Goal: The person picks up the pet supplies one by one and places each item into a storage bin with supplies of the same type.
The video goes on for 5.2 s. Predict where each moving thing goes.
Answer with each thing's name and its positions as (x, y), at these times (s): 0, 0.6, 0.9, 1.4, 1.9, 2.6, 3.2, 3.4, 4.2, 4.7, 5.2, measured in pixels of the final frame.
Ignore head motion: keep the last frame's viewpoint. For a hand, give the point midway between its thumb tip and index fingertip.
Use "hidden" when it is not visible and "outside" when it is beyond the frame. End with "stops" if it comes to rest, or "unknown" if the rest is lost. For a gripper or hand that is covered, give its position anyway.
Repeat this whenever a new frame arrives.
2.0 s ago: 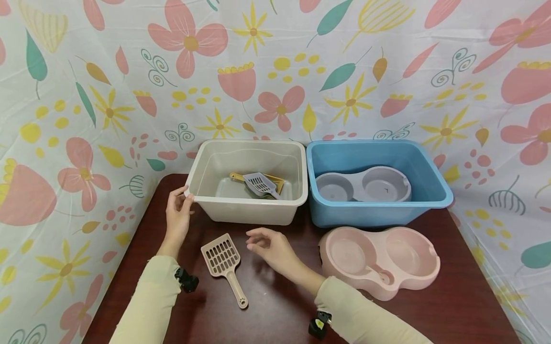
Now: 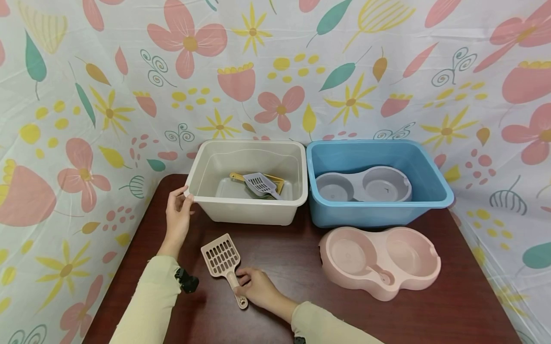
pale pink litter scoop: (225, 265) (225, 265) (226, 265) (225, 264) (228, 262) (229, 255) (234, 242) (235, 239) (245, 212) (254, 195) (262, 182)
right hand: (244, 284) (242, 287) (243, 287) (245, 287) (246, 287) (248, 282) (251, 269) (252, 265) (262, 240) (270, 221) (278, 206)

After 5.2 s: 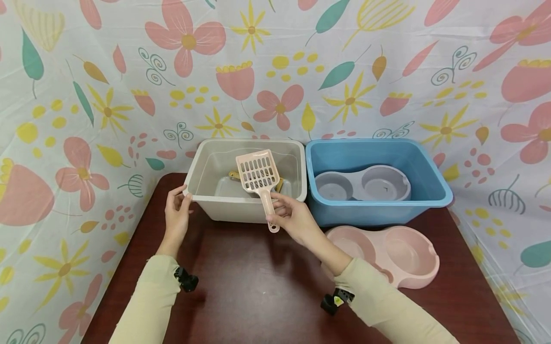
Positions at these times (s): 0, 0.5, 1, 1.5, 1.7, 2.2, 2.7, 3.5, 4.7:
pale pink litter scoop: (261, 182) (272, 169) (276, 162) (273, 160) (274, 160) (275, 163) (264, 182) stops
right hand: (277, 205) (284, 191) (289, 182) (285, 177) (285, 177) (285, 177) (290, 171) (308, 178) (359, 187)

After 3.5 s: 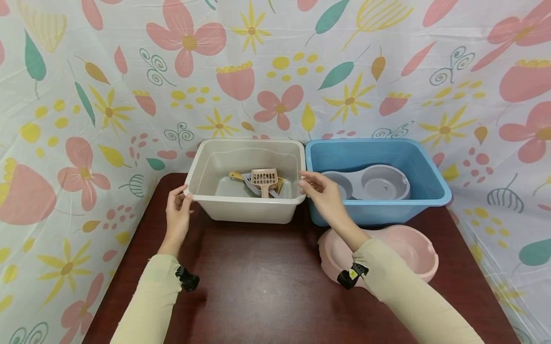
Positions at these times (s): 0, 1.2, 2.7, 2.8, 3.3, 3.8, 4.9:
right hand: (308, 177) (359, 186) (414, 196) (417, 196) (435, 197) (455, 194) (454, 190)

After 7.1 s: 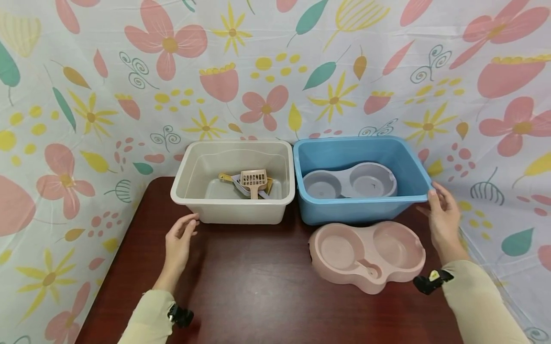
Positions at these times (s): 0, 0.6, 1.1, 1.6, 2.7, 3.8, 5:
left hand: (205, 217) (223, 225) (240, 228) (261, 232) (302, 243) (324, 241) (322, 239)

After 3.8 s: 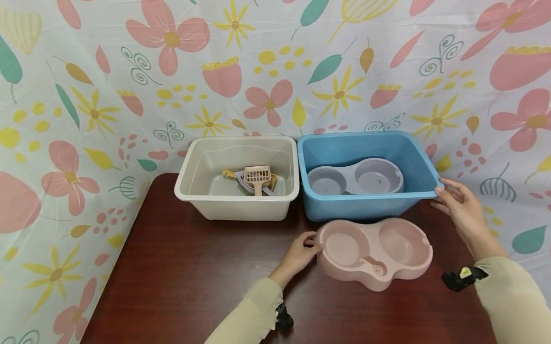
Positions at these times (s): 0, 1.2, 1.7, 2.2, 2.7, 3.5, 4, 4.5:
pink double pet bowl: (374, 248) (370, 249) (368, 250) (355, 249) (347, 252) (335, 243) (331, 233) (326, 214)
left hand: (329, 239) (326, 236) (325, 234) (313, 235) (300, 236) (281, 225) (271, 213) (267, 198)

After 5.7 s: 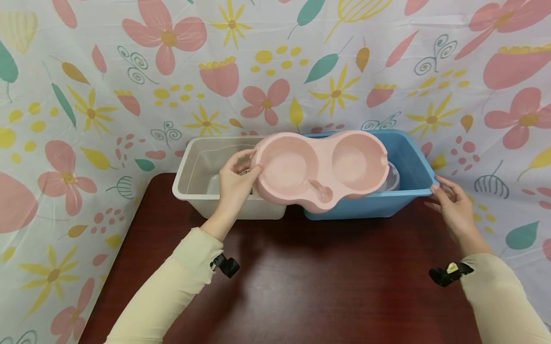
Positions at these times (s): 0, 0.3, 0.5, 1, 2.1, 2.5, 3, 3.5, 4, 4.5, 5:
pink double pet bowl: (319, 167) (328, 160) (334, 157) (344, 145) (363, 157) (361, 161) (360, 163) (358, 166) stops
left hand: (269, 158) (276, 151) (282, 146) (298, 136) (324, 146) (325, 149) (325, 151) (323, 155) (318, 158) (314, 166) (302, 181)

